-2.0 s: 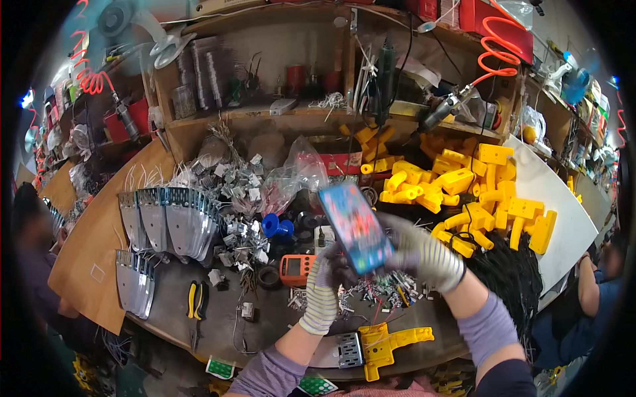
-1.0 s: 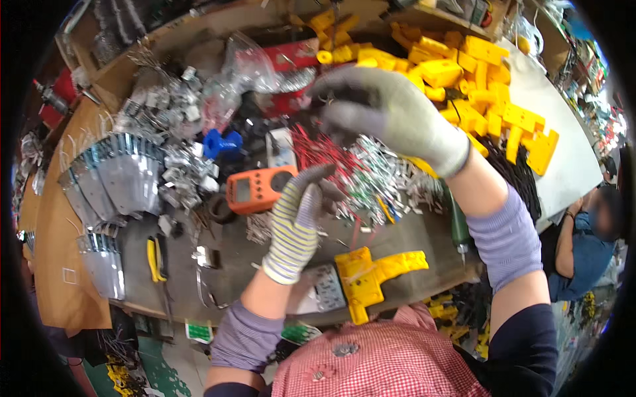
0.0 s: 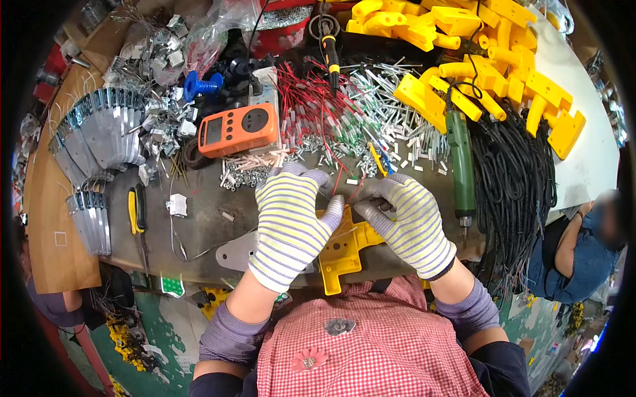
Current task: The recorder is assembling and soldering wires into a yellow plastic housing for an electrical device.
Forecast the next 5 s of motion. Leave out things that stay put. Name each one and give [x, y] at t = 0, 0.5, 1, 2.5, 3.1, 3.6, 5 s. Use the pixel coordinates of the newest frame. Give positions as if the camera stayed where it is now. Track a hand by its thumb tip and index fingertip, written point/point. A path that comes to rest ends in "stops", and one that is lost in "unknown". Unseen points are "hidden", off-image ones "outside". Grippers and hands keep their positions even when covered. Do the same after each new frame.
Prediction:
yellow plastic housing with metal plate and wires: [339, 250] [339, 251] [337, 250] [330, 261] [338, 257] [337, 252] [342, 248]
left hand: [331, 198]/[324, 182] [340, 209]/[330, 199] [314, 218]/[310, 208] [318, 229]/[317, 216] [332, 248]/[325, 243] [335, 249]/[332, 241] [319, 247]/[321, 238]
right hand: [364, 208]/[368, 197] [375, 219]/[379, 210] [339, 223]/[336, 205] [329, 238]/[331, 229] [347, 235]/[347, 235] [356, 251]/[362, 244] [392, 149]/[390, 130]

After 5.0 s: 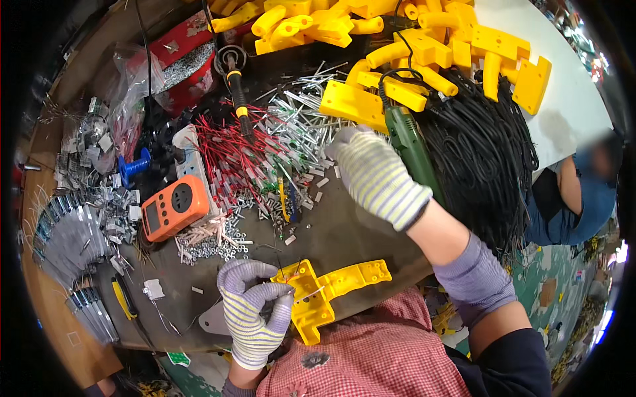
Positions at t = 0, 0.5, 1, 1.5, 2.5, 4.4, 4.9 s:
yellow plastic housing with metal plate and wires: [307, 296] [304, 298] [300, 298] [298, 301] [294, 309] [299, 303] [296, 315]
black power cord: hidden hidden hidden hidden hidden [526, 155] [375, 197]
short white insulating sleeve: hidden hidden hidden [328, 201] [297, 292] [281, 302] [281, 302]
left hand: [286, 299]/[284, 292] [284, 298]/[282, 291] [285, 295]/[282, 289] [288, 293]/[286, 287] [297, 295]/[291, 288] [296, 331]/[259, 285] [223, 316]/[208, 299]
right hand: [334, 171]/[327, 151] [370, 184]/[362, 173] [350, 197]/[349, 188] [334, 201]/[338, 190] [317, 287]/[309, 278] [512, 133]/[505, 89] [387, 173]/[384, 131]

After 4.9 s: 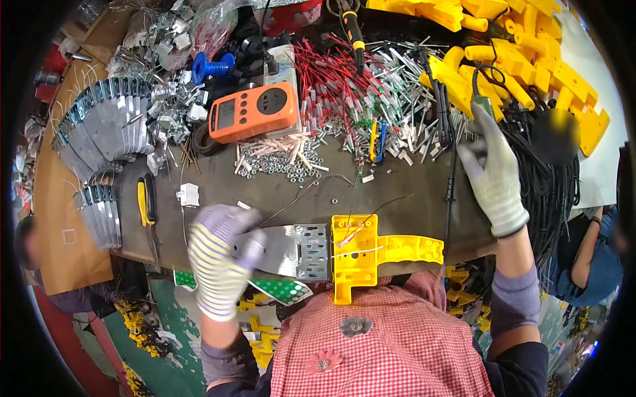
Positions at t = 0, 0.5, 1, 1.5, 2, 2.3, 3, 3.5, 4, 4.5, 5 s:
pale pink insulating sleeve: hidden hidden hidden [345, 226] [355, 233] [362, 230] [378, 255] [388, 227] [395, 202] [391, 229] [386, 254]
left hand: [263, 241]/[256, 217] [306, 168]/[312, 155] [289, 174]/[297, 166] [338, 234]/[332, 222] [350, 235]/[345, 228] [346, 231]/[341, 220] [374, 274]/[365, 178] [356, 244]/[367, 183] [349, 269]/[346, 259] [355, 259]/[356, 243] [350, 253]/[348, 245]
right hand: [467, 151]/[475, 113] [445, 279]/[440, 273] [401, 249]/[394, 225] [383, 236]/[388, 220] [382, 235]/[396, 229] [381, 244]/[387, 228] [396, 254]/[395, 230] [387, 254]/[382, 234] [407, 213]/[393, 203] [379, 246]/[381, 226] [364, 201]/[371, 193]

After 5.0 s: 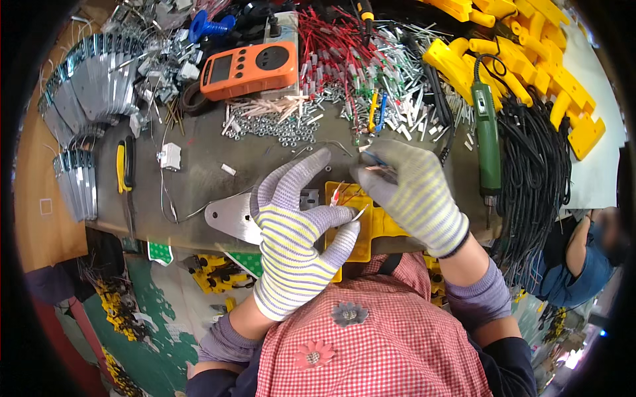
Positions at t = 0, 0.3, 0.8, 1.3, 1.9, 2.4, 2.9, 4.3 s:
yellow plastic housing with metal plate and wires: [351, 224] [347, 225] [346, 224] [349, 220] [349, 220] [349, 221] [347, 222] [371, 200]
black power cord: [448, 144] [434, 153] [430, 154] [437, 154] [432, 154] [434, 154] [429, 154] [440, 154]
pale pink insulating sleeve: [380, 228] [376, 244] [369, 244] [401, 262] hidden hidden hidden hidden
left hand: [341, 226]/[340, 216] [336, 218]/[337, 199] [341, 223]/[346, 202] [344, 236]/[348, 220] [346, 230]/[345, 214] [349, 235]/[348, 224] [348, 232]/[349, 218] [371, 192]/[366, 119]
right hand: [359, 171]/[366, 163] [358, 227]/[361, 211] [350, 236]/[356, 216] [370, 238]/[374, 222] [373, 233]/[384, 213] [379, 225]/[386, 208] [380, 224]/[387, 212] [391, 246]/[407, 225]

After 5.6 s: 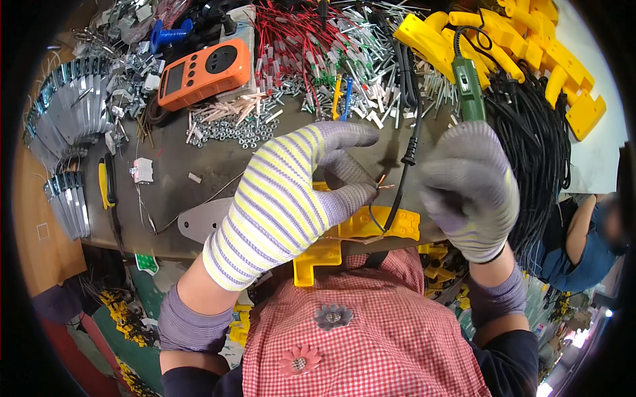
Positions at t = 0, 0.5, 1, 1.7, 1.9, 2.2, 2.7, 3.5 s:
black power cord: [412, 144] [413, 138] [412, 132] [413, 135] [414, 134] [415, 130] [411, 140] [409, 146]
black and yellow soldering iron: outside outside outside outside outside outside outside [522, 146]
strand of solder wire: [227, 186] [227, 186] [227, 186] [227, 186] [227, 186] [227, 186] [227, 186] [257, 151]
left hand: [358, 189]/[365, 140] [362, 196]/[378, 131] [360, 197]/[371, 130] [359, 197]/[372, 128] [357, 198]/[373, 131] [364, 199]/[378, 130] [367, 203]/[382, 135] [247, 161]/[241, 152]
right hand: [415, 184]/[421, 169] [394, 186]/[392, 204] [386, 182]/[396, 204] [394, 209]/[407, 182] [386, 204]/[397, 189] [396, 205]/[402, 191] outside [574, 121]/[556, 102]

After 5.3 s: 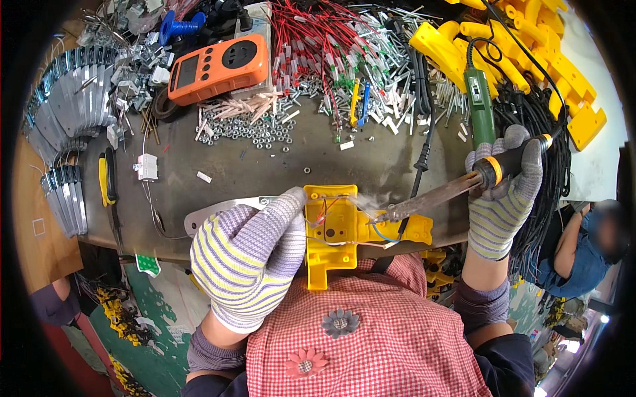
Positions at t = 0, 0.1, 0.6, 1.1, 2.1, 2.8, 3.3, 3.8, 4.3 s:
black and yellow soldering iron: [472, 178] [472, 178] [471, 177] [481, 177] [432, 165] [447, 145] [359, 132] [362, 134] [373, 143]
strand of solder wire: [320, 199] [320, 200] [321, 200] [289, 206] [290, 197] [284, 213] [317, 237] [323, 236] [324, 242]
left hand: [276, 214]/[292, 195] [276, 215]/[291, 197] [278, 218]/[292, 199] [249, 220]/[252, 206] [273, 211]/[270, 199] [261, 229]/[256, 217] [297, 245]/[299, 234] [300, 248]/[303, 238] [300, 251]/[305, 242]
right hand: [534, 143]/[515, 137] [535, 142]/[516, 136] [531, 144]/[511, 138] [542, 148]/[520, 133] [502, 130]/[479, 118] [516, 113]/[488, 101] outside/[354, 31] outside/[372, 45] [384, 4]/[377, 52]

